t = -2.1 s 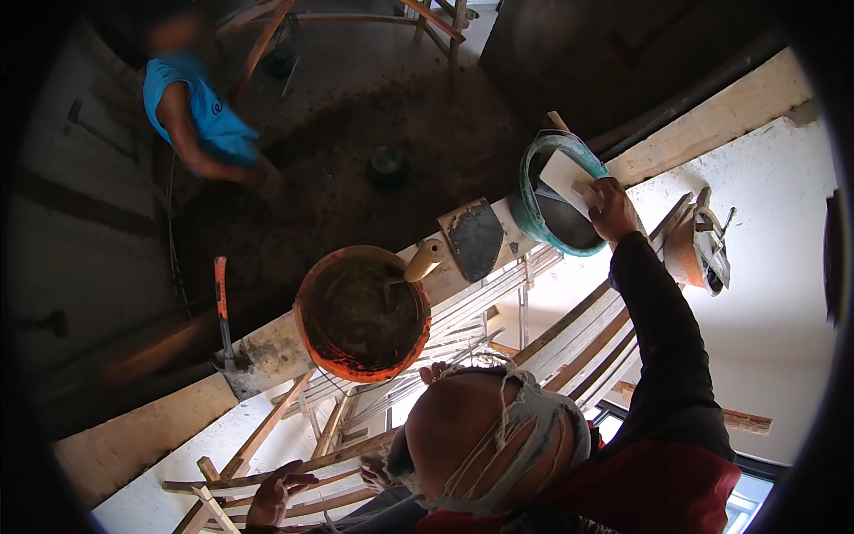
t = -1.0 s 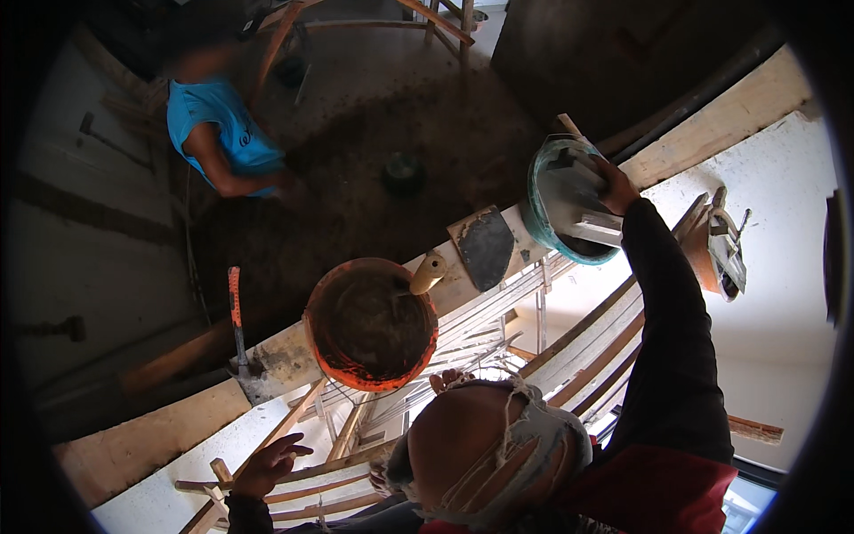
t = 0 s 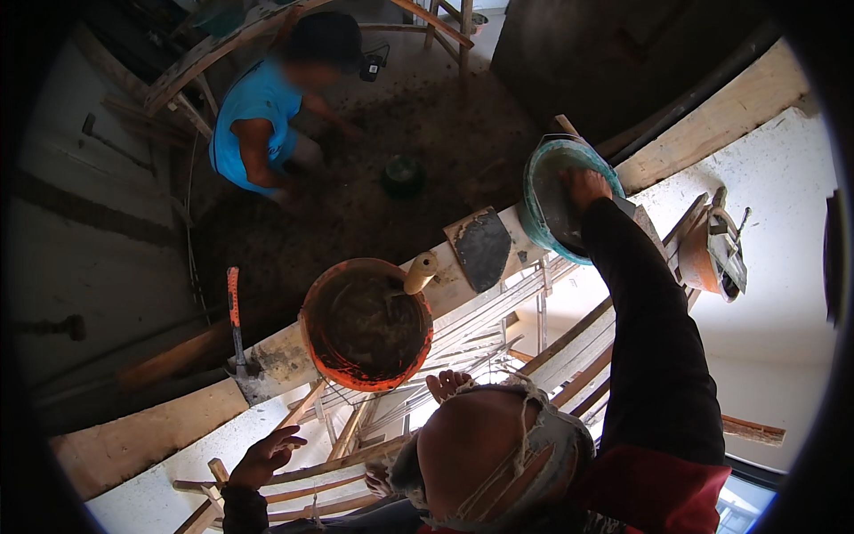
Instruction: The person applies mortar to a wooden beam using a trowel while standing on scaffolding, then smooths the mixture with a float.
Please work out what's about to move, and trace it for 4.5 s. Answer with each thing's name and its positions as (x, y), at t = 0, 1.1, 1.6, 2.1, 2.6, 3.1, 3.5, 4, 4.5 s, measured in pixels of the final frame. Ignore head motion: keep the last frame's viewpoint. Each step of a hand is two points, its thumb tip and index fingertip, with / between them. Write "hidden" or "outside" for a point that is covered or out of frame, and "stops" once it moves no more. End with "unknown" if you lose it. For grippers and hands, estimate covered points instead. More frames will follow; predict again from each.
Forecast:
rectangular plastering float: hidden (596, 217) (587, 214) (584, 214) (601, 200) (587, 198) (591, 222) (580, 216) (571, 218)
left hand: (293, 453)/(296, 432) (508, 263)/(476, 237) (538, 342)/(538, 323) (434, 369)/(436, 348) (348, 424)/(353, 402) (335, 419)/(337, 397) (342, 420)/(344, 397) (337, 420)/(338, 400) (335, 416)/(336, 396)
right hand: (563, 180)/(570, 164) (439, 56)/(423, 56) (509, 45)/(501, 41) (557, 191)/(586, 169) (551, 191)/(547, 179) (580, 171)/(593, 175) (576, 180)/(579, 167) (576, 174)/(591, 176) (562, 186)/(577, 178)

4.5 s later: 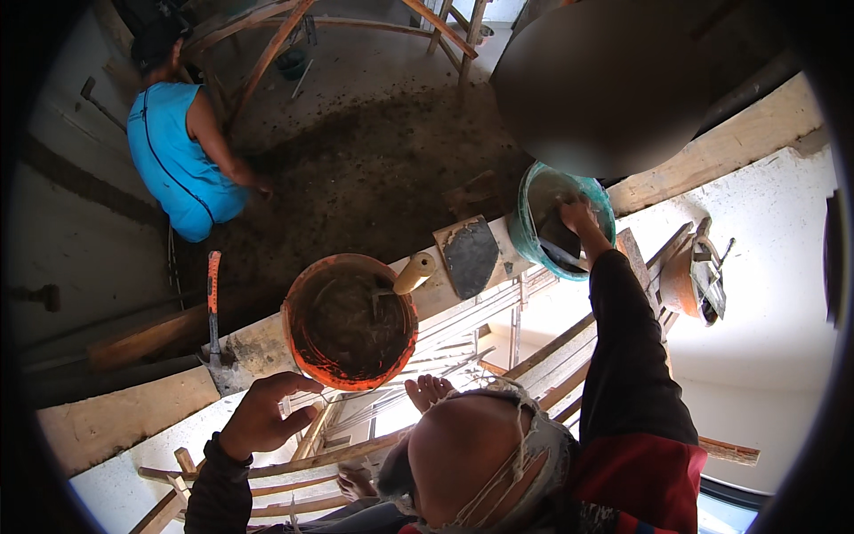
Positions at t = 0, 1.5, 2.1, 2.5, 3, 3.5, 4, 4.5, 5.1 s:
rectangular plastering float: (562, 234) (558, 221) (557, 212) (549, 213) (568, 222) (549, 209) (555, 201) (549, 214) (554, 214)
left hand: (316, 413)/(318, 392) (327, 410)/(328, 384) (328, 403)/(331, 380) (324, 403)/(326, 381) (328, 402)/(331, 378) stops
right hand: (557, 201)/(572, 195) (567, 194)/(547, 205) (569, 194)/(574, 193) (546, 204)/(568, 202) (577, 219)/(592, 198) (546, 229)/(573, 192) (547, 207)/(573, 179) (545, 198)/(558, 189) (552, 170)/(562, 175)

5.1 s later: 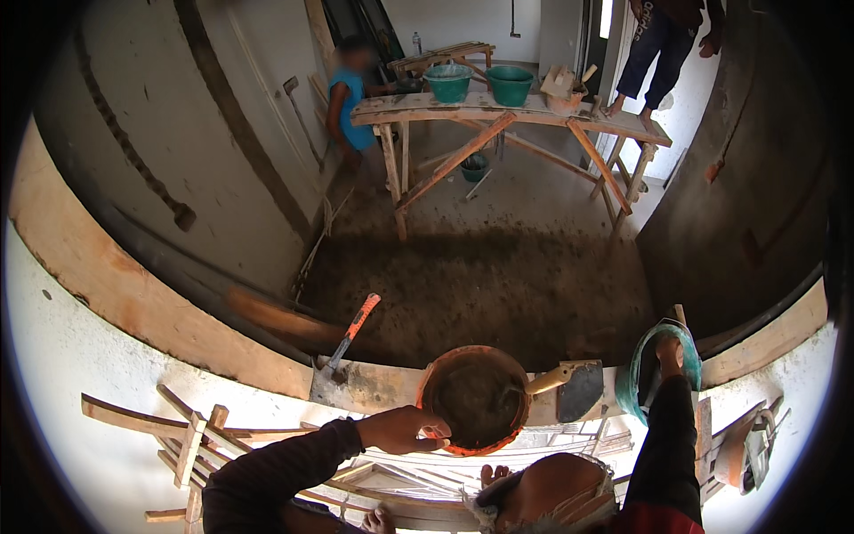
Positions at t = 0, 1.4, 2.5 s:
rectangular plastering float: (653, 375) (660, 384) (669, 364)
left hand: (441, 446)/(448, 433) (443, 446)/(445, 434) (462, 450)/(461, 438)
right hand: (663, 336)/(670, 343) (674, 354)/(679, 352) (679, 361)/(672, 354)

